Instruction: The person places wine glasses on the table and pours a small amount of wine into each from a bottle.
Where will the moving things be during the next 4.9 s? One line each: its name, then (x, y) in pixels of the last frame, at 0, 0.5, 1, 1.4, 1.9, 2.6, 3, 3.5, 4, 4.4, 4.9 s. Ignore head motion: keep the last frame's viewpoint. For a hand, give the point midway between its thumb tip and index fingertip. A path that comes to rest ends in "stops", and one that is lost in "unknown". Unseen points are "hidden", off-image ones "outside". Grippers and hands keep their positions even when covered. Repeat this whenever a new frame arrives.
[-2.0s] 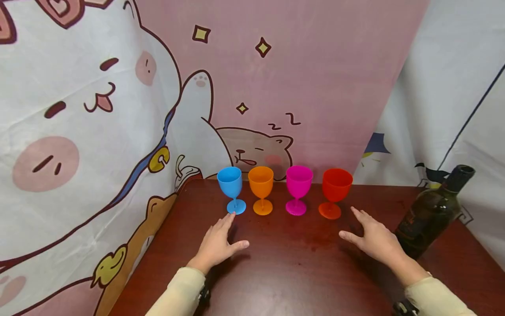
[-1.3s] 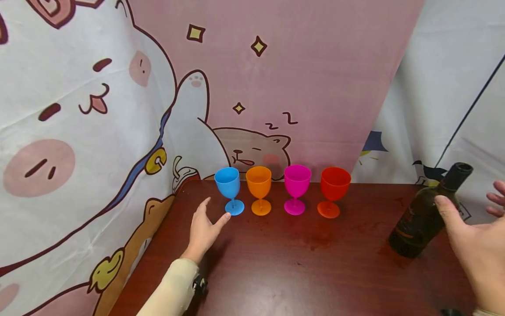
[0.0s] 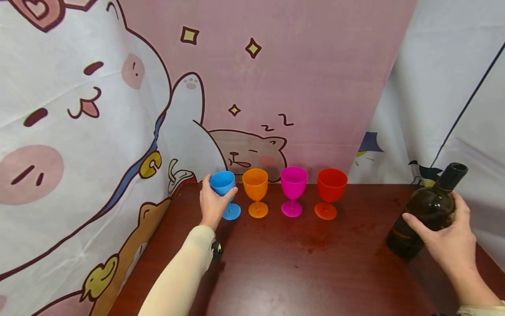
blue plastic wine glass: (226, 190) (232, 204) (252, 215) (262, 218) (267, 219) stops
dark green wine bottle: (424, 214) (425, 213) (425, 213) (421, 211) (389, 190) (339, 189) (346, 189) (349, 186) stops
left hand: (228, 181) (236, 196) (257, 207) (267, 210) (272, 211) stops
right hand: (437, 204) (437, 204) (436, 204) (431, 201) (391, 183) (337, 189) (327, 192) stops

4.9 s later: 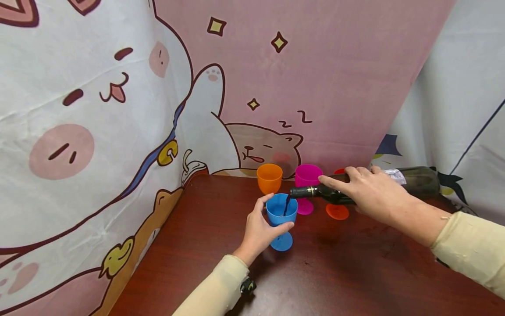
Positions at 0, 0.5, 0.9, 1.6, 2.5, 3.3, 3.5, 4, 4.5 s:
dark green wine bottle: (369, 186) (369, 187) (364, 193) (349, 199) (429, 214) (442, 225) (443, 226) (451, 233) (451, 233)
right hand: (343, 192) (344, 193) (340, 198) (344, 189) (438, 199) (452, 212) (456, 216) (465, 224) (464, 225)

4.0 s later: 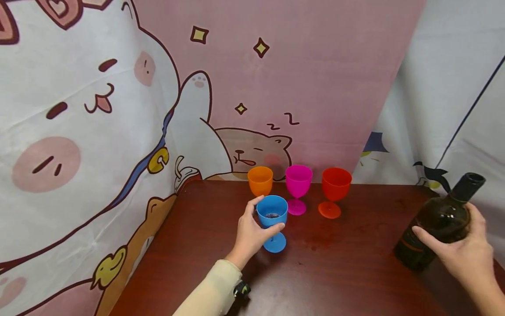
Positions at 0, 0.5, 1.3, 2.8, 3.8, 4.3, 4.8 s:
blue plastic wine glass: (273, 218) (268, 215) (231, 200) (223, 193) (230, 189) (231, 186) (233, 185)
left hand: (278, 210) (271, 207) (234, 193) (225, 185) (233, 180) (233, 178) (235, 177)

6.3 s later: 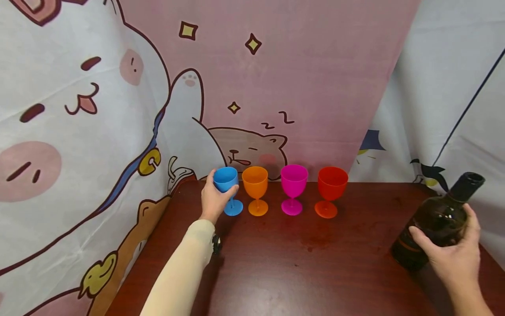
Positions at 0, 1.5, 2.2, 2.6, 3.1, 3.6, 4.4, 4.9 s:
orange plastic wine glass: (256, 187) (256, 187) (258, 185) (259, 184) (260, 183) (256, 185) (276, 208) (295, 215)
left hand: (231, 177) (251, 184) (262, 176) (265, 173) (264, 172) (262, 174) (284, 199) (304, 205)

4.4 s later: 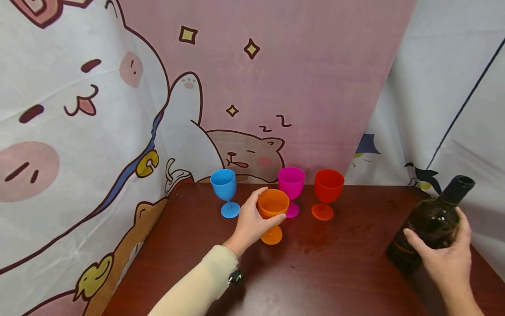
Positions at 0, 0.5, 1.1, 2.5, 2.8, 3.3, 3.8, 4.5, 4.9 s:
orange plastic wine glass: (273, 211) (292, 218) stops
dark green wine bottle: (428, 226) (427, 227) (428, 226) (376, 202) (378, 198) (379, 196) (381, 195) (378, 201) (336, 210)
left hand: (281, 201) (300, 208) stops
right hand: (437, 221) (437, 222) (437, 221) (364, 202) (362, 201) (363, 196) (364, 194) (361, 200) (340, 210)

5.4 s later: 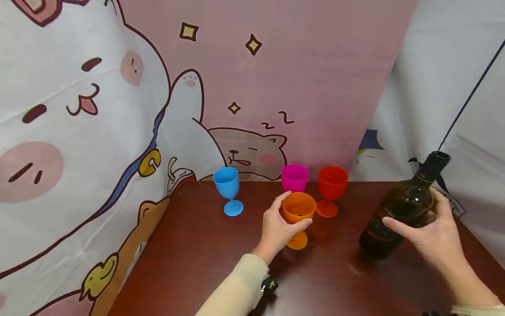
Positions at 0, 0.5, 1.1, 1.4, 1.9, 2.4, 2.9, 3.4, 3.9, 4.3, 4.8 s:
orange plastic wine glass: (298, 215) (300, 214) (300, 214) (301, 214) (276, 201) (264, 182) (262, 183) stops
dark green wine bottle: (403, 208) (440, 215) (435, 216) stops
left hand: (306, 205) (305, 205) (306, 205) (306, 205) (282, 193) (266, 174) (264, 174) (263, 174) (273, 168) (300, 168) (304, 174)
right hand: (410, 202) (451, 209) (446, 210) (443, 209) (444, 209) (444, 209) (444, 210) (447, 209) (444, 204) stops

